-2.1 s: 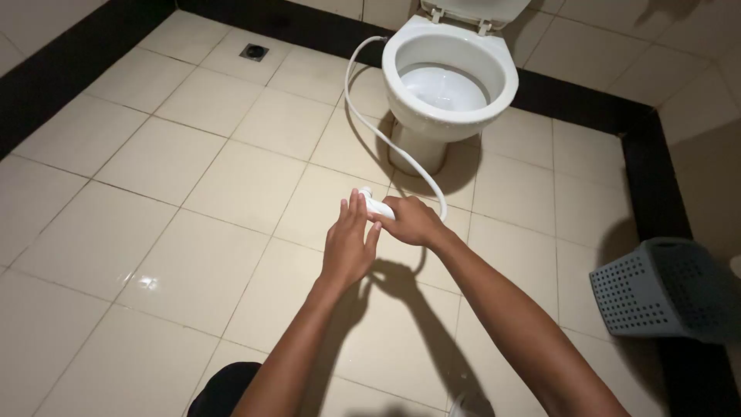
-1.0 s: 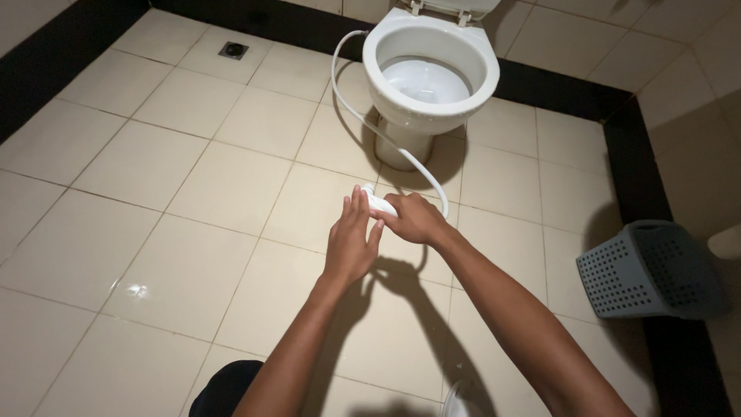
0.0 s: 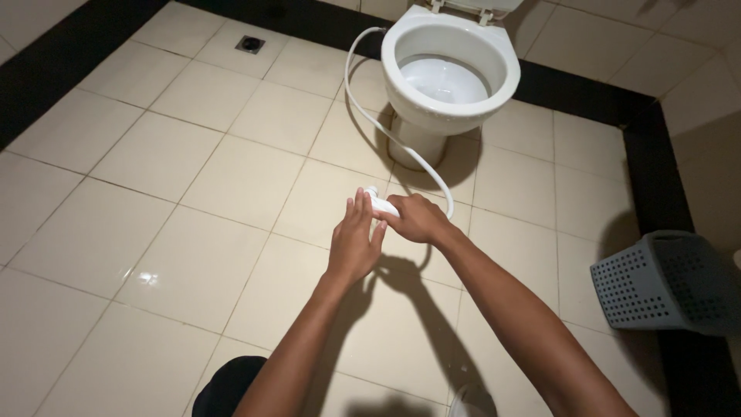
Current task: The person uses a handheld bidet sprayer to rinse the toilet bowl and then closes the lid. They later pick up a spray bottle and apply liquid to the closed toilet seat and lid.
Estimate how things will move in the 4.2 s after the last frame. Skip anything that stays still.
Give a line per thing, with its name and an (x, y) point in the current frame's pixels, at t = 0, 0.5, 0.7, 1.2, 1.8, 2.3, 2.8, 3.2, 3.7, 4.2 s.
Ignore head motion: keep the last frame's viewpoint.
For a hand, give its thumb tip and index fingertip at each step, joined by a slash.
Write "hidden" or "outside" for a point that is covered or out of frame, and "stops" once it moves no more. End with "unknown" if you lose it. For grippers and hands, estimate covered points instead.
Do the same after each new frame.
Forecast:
white handheld bidet sprayer: (383, 205) (383, 206) (383, 204) (365, 201) (340, 193) (329, 185) (325, 184) (334, 185) (350, 185) (368, 183)
left hand: (384, 224)/(366, 192) (385, 223)/(366, 193) (383, 224)/(365, 193) (368, 220)/(347, 190) (345, 211)/(319, 181) (335, 208)/(308, 177) (331, 208)/(304, 177) (339, 209)/(315, 176) (353, 210)/(332, 174) (368, 208)/(352, 172)
right hand: (375, 214)/(393, 221) (375, 216)/(394, 221) (374, 215)/(392, 219) (357, 210)/(378, 214) (334, 204)/(350, 203) (323, 197)/(342, 193) (318, 198)/(337, 191) (328, 199)/(346, 193) (343, 197)/(364, 193) (360, 195)/(380, 194)

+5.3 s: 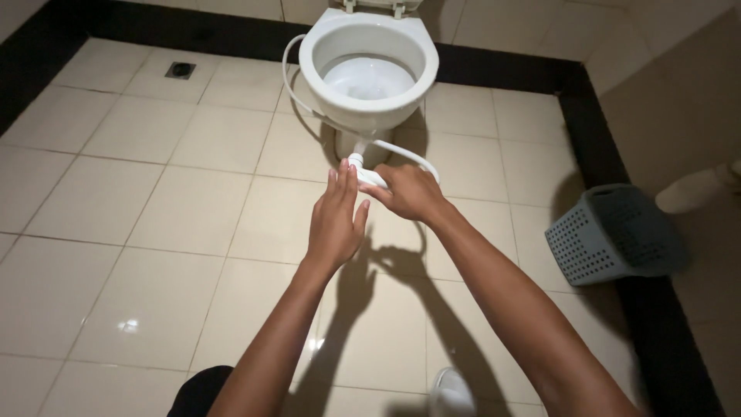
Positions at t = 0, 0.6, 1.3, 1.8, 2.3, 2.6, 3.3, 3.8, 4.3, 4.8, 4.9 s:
white handheld bidet sprayer: (369, 177) (398, 168) (396, 168) (366, 175) (322, 184) (303, 186) (328, 184) (355, 191) (347, 196) (351, 205) (354, 204)
left hand: (365, 203)/(351, 164) (390, 195)/(381, 153) (388, 191)/(378, 152) (361, 200)/(346, 162) (323, 212)/(300, 176) (305, 214)/(281, 177) (329, 212)/(305, 173) (357, 216)/(335, 177) (349, 220)/(326, 182) (352, 229)/(329, 192) (356, 228)/(334, 191)
right hand: (361, 188)/(381, 187) (388, 180)/(401, 180) (388, 178)/(396, 175) (358, 187)/(374, 185) (315, 197)/(334, 192) (296, 202)/(317, 195) (319, 198)/(334, 193) (350, 203)/(368, 202) (342, 209)/(352, 199) (342, 220)/(358, 208) (347, 218)/(360, 208)

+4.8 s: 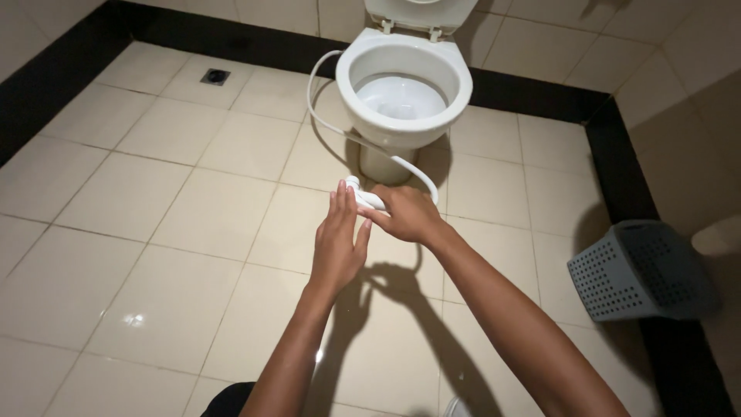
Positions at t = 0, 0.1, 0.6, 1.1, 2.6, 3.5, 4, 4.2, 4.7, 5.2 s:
white handheld bidet sprayer: (368, 199) (371, 199) (386, 195) (379, 187) (381, 193) (388, 197) (390, 197) (380, 193) (375, 188) (376, 185)
left hand: (368, 222)/(349, 185) (371, 222)/(354, 184) (384, 218)/(368, 180) (377, 211)/(362, 171) (376, 218)/(363, 178) (390, 227)/(367, 181) (391, 228)/(368, 182) (381, 222)/(357, 176) (374, 215)/(354, 171) (374, 211)/(354, 169)
right hand: (359, 212)/(374, 204) (364, 211)/(376, 204) (379, 206)/(388, 198) (370, 195)/(385, 198) (371, 204)/(386, 200) (380, 213)/(386, 196) (384, 211)/(388, 198) (371, 205)/(378, 194) (368, 201)/(371, 188) (368, 196)/(370, 185)

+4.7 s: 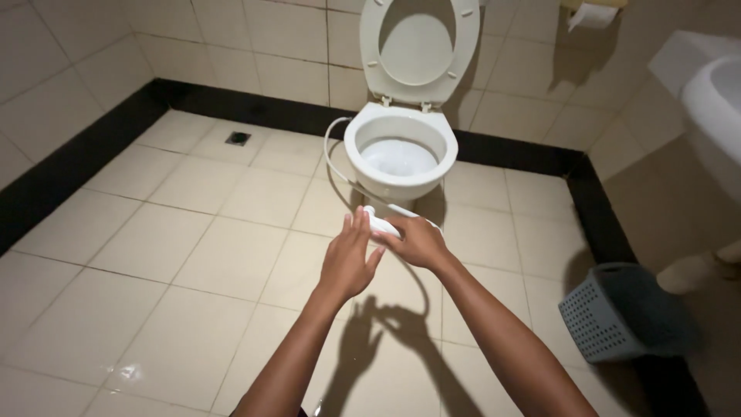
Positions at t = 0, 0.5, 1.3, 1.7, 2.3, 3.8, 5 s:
white handheld bidet sprayer: (382, 226) (382, 224) (378, 221) (378, 222) (374, 219) (371, 205) (324, 96)
left hand: (381, 250)/(364, 211) (381, 246)/(364, 209) (378, 244)/(360, 205) (375, 245)/(358, 206) (375, 242)/(356, 202) (374, 221)/(353, 189) (304, 102)/(302, 77)
right hand: (376, 236)/(379, 226) (376, 233)/(378, 224) (371, 228)/(373, 218) (370, 230)/(371, 222) (368, 225)/(371, 218) (365, 213)/(365, 208) (331, 112)/(316, 102)

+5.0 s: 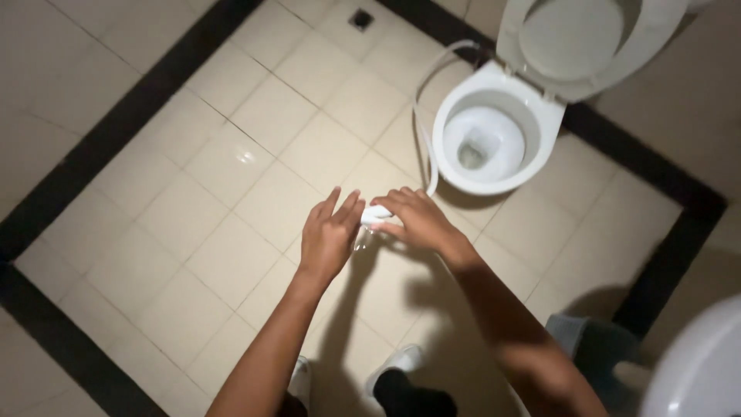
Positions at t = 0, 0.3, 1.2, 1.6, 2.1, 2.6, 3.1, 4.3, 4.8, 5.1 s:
white handheld bidet sprayer: (375, 214) (383, 107) hidden hidden hidden hidden outside hidden hidden hidden
left hand: (354, 221)/(360, 201) (354, 187)/(357, 159) (382, 22)/outside outside outside outside outside outside outside outside
right hand: (374, 231)/(372, 205) (387, 185)/(371, 159) (398, 32)/outside outside outside outside outside outside outside outside

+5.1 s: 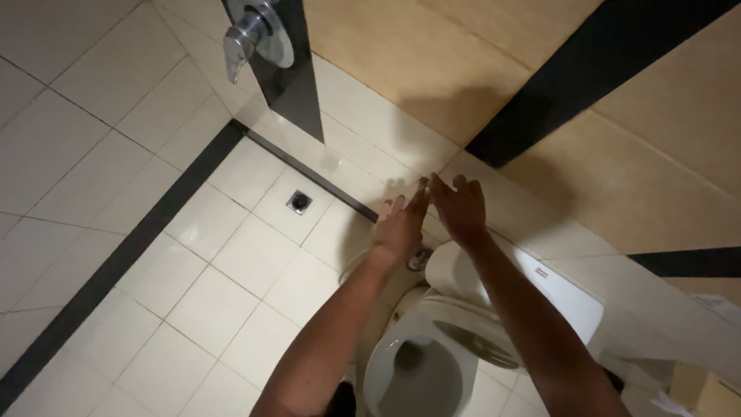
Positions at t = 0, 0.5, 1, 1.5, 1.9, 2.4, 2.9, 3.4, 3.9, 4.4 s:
white handheld bidet sprayer: hidden (433, 191) (443, 211) (464, 222) (439, 216) stops
left hand: (411, 233)/(426, 193) (418, 222)/(422, 195) (429, 231)/(422, 207) (428, 244)/(427, 200) (436, 269)/(434, 232) (470, 296)/(470, 267) (473, 294)/(469, 272) (477, 301)/(472, 286) (481, 310)/(477, 293) (483, 294)/(469, 284)
right hand: (433, 193)/(433, 177) (440, 217)/(435, 186) (441, 223)/(430, 194) (439, 252)/(438, 214) (468, 283)/(467, 251) (506, 306)/(504, 286) (507, 304)/(485, 281) (500, 305)/(486, 285) stops

